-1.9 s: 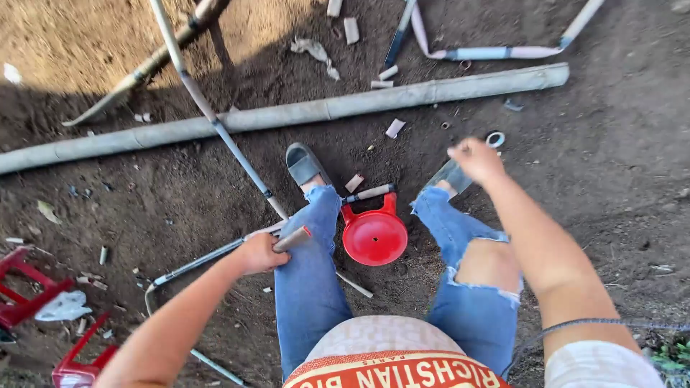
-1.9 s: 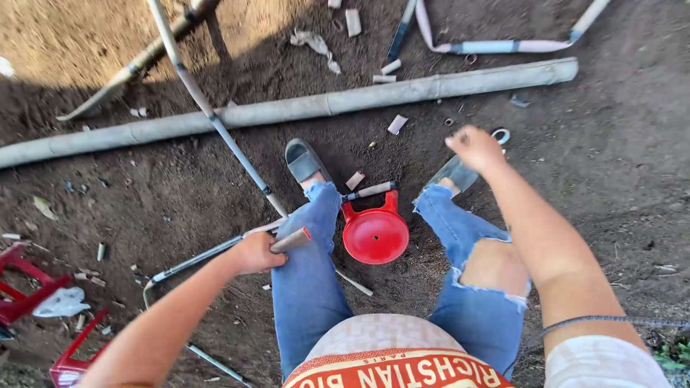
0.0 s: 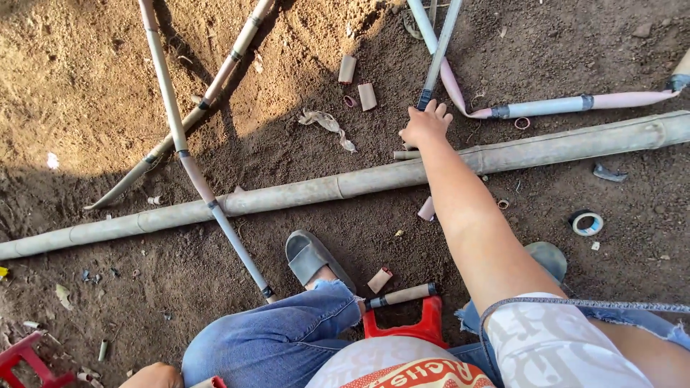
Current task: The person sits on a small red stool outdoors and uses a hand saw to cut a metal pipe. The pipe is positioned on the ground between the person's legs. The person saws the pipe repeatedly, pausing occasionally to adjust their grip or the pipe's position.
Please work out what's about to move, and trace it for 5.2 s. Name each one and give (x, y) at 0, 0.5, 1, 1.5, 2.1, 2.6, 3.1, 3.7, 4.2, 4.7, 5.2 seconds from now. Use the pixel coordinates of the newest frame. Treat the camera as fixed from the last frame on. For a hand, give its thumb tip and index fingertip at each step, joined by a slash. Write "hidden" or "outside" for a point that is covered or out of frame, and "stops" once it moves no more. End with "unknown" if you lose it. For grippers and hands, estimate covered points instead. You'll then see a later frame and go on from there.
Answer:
hand saw blade with black taped handle: (442, 48) (431, 42) (459, 66) (483, 118) (434, 179) (434, 165) (436, 179) (440, 218) (520, 242) (492, 242) (483, 238)
short grey-brown pipe piece with reddish end: hidden hidden (218, 334) (255, 231) (313, 203) (339, 241) (320, 267) (400, 216) (427, 234) (434, 243) (484, 236)
right hand: (400, 129)/(413, 109) (399, 106)/(412, 89) (461, 121)/(464, 103) (470, 158)/(483, 143) (448, 208)/(448, 186) (449, 203)/(456, 187) (450, 216)/(458, 198) (457, 257)/(464, 237) (525, 274)/(530, 261) (498, 267)/(501, 253) (499, 270)/(497, 258)

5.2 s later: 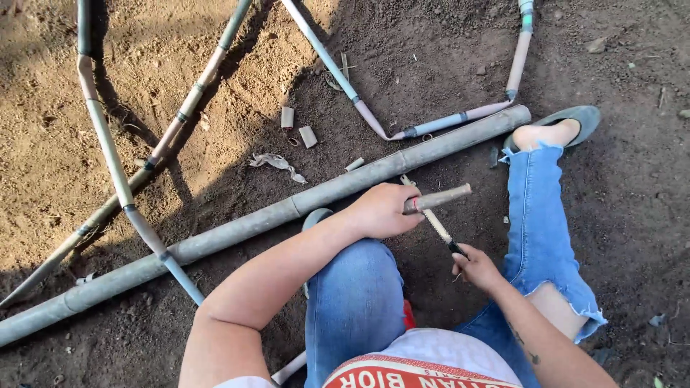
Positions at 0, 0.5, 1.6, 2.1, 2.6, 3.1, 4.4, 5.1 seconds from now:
hand saw blade with black taped handle: (434, 221) (463, 199) (441, 213) (433, 201) (428, 204) (423, 209) (422, 197) (419, 199)
short grey-brown pipe piece with reddish end: (436, 199) (397, 157) (423, 138) (424, 140) (419, 142) (407, 137) (418, 145) (410, 145)
left hand: (421, 218)/(417, 208) (391, 178)/(385, 167) (399, 161)/(388, 156) (399, 164)/(390, 159) (392, 167)/(383, 160) (387, 164)/(375, 160) (394, 167)/(382, 164) (391, 169)/(373, 165)
right hand: (454, 254)/(450, 248) (478, 257)/(474, 240) (485, 299)/(478, 265) (472, 285)/(463, 252) (471, 290)/(461, 257) (463, 292)/(454, 259) (459, 274)/(450, 244) (463, 277)/(453, 248)

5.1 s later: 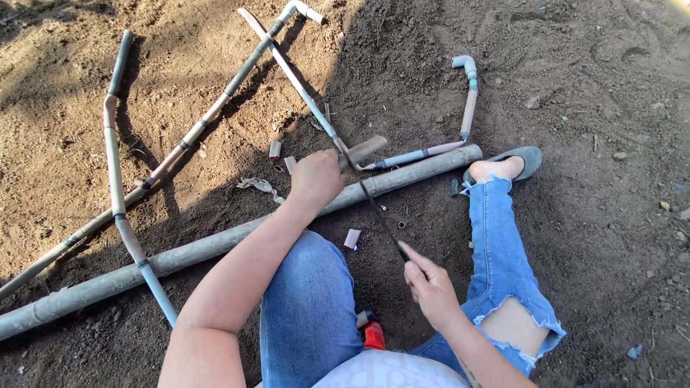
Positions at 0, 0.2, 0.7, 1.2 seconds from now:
hand saw blade with black taped handle: (370, 196) (366, 183) (367, 183) (367, 190)
short grey-brown pipe piece with reddish end: (361, 152) (370, 157) (372, 160) (368, 163)
right hand: (407, 264)/(402, 243) (398, 249)/(392, 226) (396, 245)/(391, 222) (397, 267)/(394, 242)

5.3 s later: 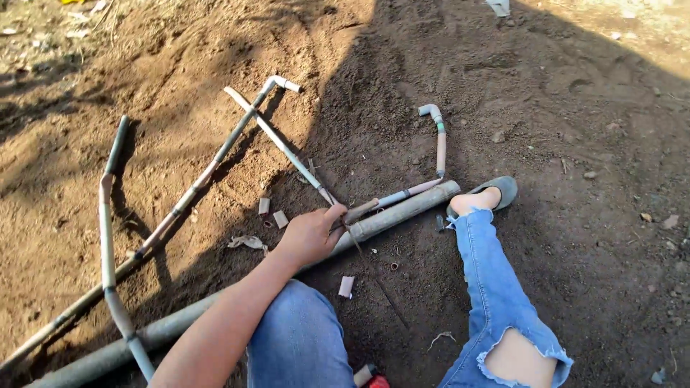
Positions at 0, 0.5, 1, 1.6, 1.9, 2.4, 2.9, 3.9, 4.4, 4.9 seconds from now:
hand saw blade with black taped handle: (364, 259) (366, 256) (389, 252) (385, 235) (387, 230) (377, 230) (360, 232) (349, 242) (363, 239) (365, 233)
short grey-brown pipe piece with reddish end: (358, 211) (352, 209) (382, 192) (391, 204) (388, 194) (381, 198) (352, 191) (336, 193) (349, 184) (358, 183)
left hand: (342, 230)/(342, 218) (341, 226)/(339, 214) (362, 212)/(363, 196) (372, 221)/(378, 175) (369, 211)/(351, 157) (354, 212)/(348, 206) (330, 207)/(324, 208) (315, 212)/(313, 209) (329, 208)/(324, 209) (337, 206)/(331, 206)

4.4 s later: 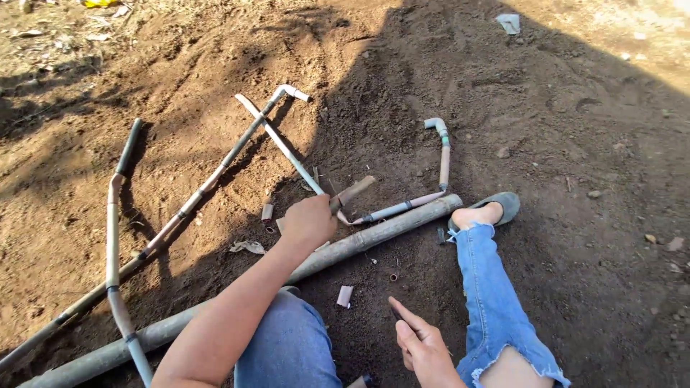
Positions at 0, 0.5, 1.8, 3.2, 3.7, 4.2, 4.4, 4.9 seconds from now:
hand saw blade with black taped handle: (362, 246) (365, 240) (374, 246) (378, 245) (377, 242) (376, 241) (376, 243) (377, 237)
short grey-brown pipe piece with reddish end: (351, 192) (360, 191) (361, 200) (360, 195) (365, 206) (363, 204) (363, 206) (376, 218)
left hand: (331, 214)/(326, 215) (339, 212)/(333, 213) (350, 221)/(344, 213) (350, 211)/(336, 211) (353, 218)/(340, 223) (351, 216)/(342, 226) (353, 224)/(341, 228) (356, 231)/(348, 231)
right hand: (399, 319)/(392, 297) (401, 317)/(394, 293) (412, 316)/(405, 292) (418, 322)/(411, 292) (417, 321)/(410, 290) (415, 321)/(408, 287) (416, 323)/(410, 289) (412, 315)/(407, 281)

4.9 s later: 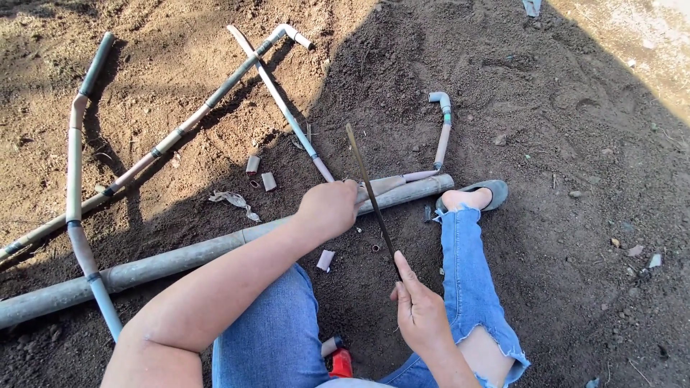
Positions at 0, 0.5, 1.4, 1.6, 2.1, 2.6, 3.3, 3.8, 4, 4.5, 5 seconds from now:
hand saw blade with black taped handle: (375, 207) (368, 198) (365, 201) (356, 207) (356, 202) (364, 200) (357, 204) (357, 201) (362, 195) (359, 200) (355, 206)
short grey-brown pipe piece with reddish end: (377, 188) (371, 182) (369, 185) (346, 166) (351, 168) (365, 178) (350, 164) (352, 165) (365, 180) (357, 168) (350, 169)
left hand: (355, 198)/(345, 197) (347, 196)/(341, 194) (346, 199)/(339, 198) (333, 186)/(322, 186) (337, 188)/(326, 187) (336, 196)/(336, 193) (327, 185)/(325, 182) (331, 187)/(328, 176) (336, 193)/(336, 191) (333, 192)/(333, 192) (330, 188)/(327, 188)
right hand: (398, 289)/(399, 256) (392, 279)/(391, 245) (387, 279)/(387, 245) (384, 284)/(383, 251) (383, 282)/(382, 249) (385, 277)/(386, 244) (384, 284)/(384, 251) (383, 281)/(382, 248) (384, 274)/(384, 240) (383, 277)/(383, 243) (381, 279)/(380, 245)

